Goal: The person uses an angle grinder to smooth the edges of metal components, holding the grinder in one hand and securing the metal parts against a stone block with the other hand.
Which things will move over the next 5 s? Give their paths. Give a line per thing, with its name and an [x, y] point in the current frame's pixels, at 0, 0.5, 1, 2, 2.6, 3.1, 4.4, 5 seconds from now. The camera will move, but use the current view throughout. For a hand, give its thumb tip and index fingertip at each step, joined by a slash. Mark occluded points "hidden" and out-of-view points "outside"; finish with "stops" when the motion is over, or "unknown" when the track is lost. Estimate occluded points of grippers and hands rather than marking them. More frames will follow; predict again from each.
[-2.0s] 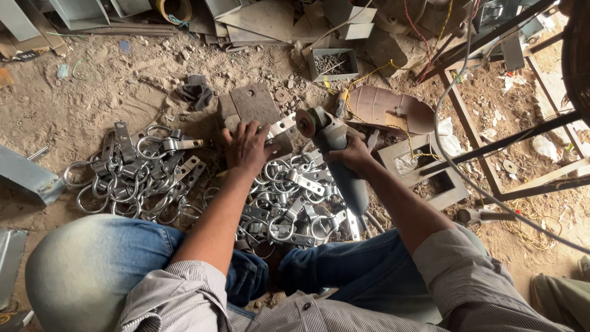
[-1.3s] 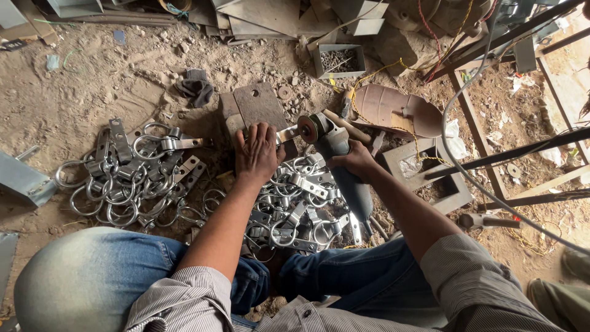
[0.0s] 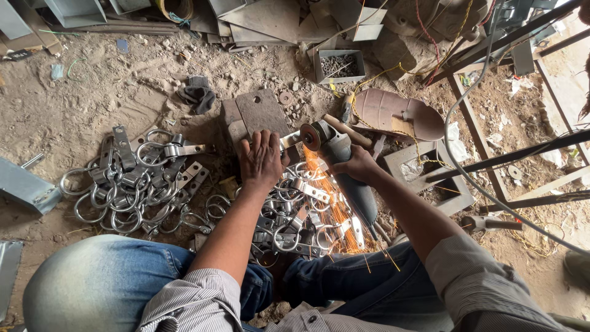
angle grinder: [344, 168] [348, 166] [346, 161] [346, 157] [345, 156] [344, 155] [349, 164] [346, 159]
right hand: [332, 172]/[339, 152] [338, 168]/[338, 152] [334, 164]/[337, 141] [335, 159]/[339, 148] [332, 159]/[342, 144] [333, 158]/[340, 145] [337, 165]/[337, 142] [334, 161]/[342, 146]

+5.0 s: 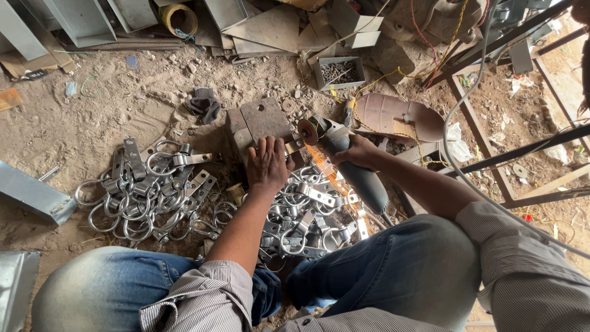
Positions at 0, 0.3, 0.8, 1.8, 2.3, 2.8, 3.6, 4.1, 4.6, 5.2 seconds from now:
angle grinder: [347, 160] [350, 165] [348, 157] [351, 162] [345, 162] [344, 161] [350, 162] [348, 171] stops
left hand: [290, 157]/[279, 144] [290, 157]/[279, 144] [287, 154]/[277, 143] [275, 153]/[265, 154] [276, 146]/[271, 155] [276, 147]/[273, 153] [288, 161]/[276, 151] stops
right hand: [335, 162]/[343, 147] [338, 168]/[338, 147] [334, 158]/[336, 144] [342, 164]/[349, 147] [334, 164]/[336, 144] [333, 163]/[334, 144] [341, 166]/[342, 145] [337, 172]/[342, 156] stops

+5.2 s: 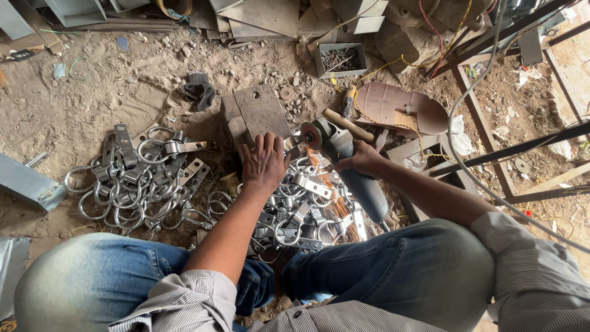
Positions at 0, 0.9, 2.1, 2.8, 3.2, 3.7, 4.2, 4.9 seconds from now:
right hand: [337, 168]/[341, 152] [339, 168]/[343, 151] [339, 165]/[342, 144] [335, 160]/[334, 136] [339, 165]/[338, 143] [342, 170]/[345, 155] [345, 173]/[351, 159] [340, 164]/[344, 151]

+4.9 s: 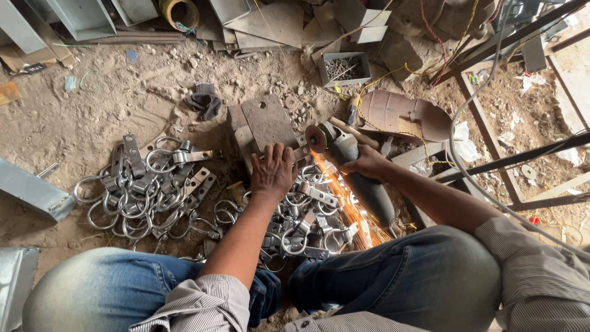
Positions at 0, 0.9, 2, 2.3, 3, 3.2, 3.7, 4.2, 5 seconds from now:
angle grinder: [354, 166] [406, 154] [395, 159] [396, 157] [369, 155] [364, 152] [354, 150] stops
steel bracket with ring: [301, 153] [218, 126] [165, 150] stops
steel bracket with ring: hidden hidden [290, 184] [295, 165] [297, 136] [291, 132] stops
left hand: [297, 164]/[285, 153] [219, 143]/[203, 132] [288, 200]/[274, 201] [276, 144]/[268, 162] [292, 147]/[279, 132] [283, 145]/[273, 133] [289, 143]/[277, 129] stops
right hand: [343, 170]/[347, 156] [396, 157]/[402, 142] [383, 163]/[388, 149] [383, 161]/[390, 149] [358, 160]/[359, 144] [354, 159]/[353, 141] [342, 154]/[339, 132] [343, 157]/[342, 138] [342, 159]/[346, 138]

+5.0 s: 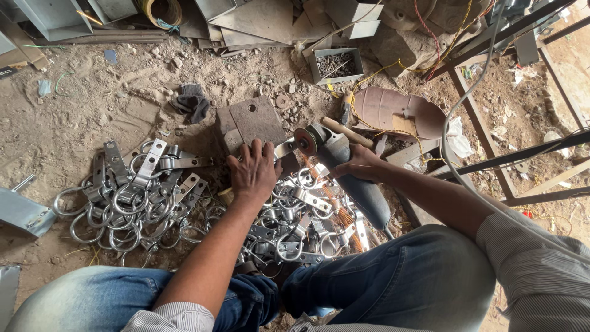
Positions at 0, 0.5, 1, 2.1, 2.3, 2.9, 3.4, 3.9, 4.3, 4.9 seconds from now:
right hand: [334, 176]/[337, 153] [335, 176]/[334, 153] [336, 175]/[336, 150] [332, 169]/[331, 143] [334, 172]/[334, 149] [333, 167]/[340, 148] [335, 170]/[334, 151] [332, 166]/[332, 144] [334, 171]/[329, 136] [338, 177]/[337, 155]

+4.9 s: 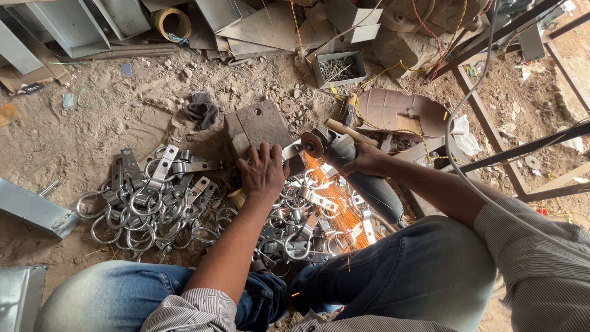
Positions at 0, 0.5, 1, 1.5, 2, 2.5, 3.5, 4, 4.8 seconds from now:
left hand: [287, 164]/[275, 148] [287, 163]/[274, 150] [288, 163]/[275, 148] [288, 163]/[275, 149] [289, 163]/[276, 150] [288, 162]/[276, 149] [283, 162]/[272, 147] [271, 156]/[267, 159] [276, 161]/[275, 157]
right hand: [343, 172]/[342, 152] [342, 171]/[337, 140] [342, 169]/[339, 145] [344, 169]/[341, 145] [336, 162]/[343, 147] [343, 172]/[340, 140] [350, 171]/[352, 153] [342, 165]/[345, 149] [340, 169]/[343, 152]

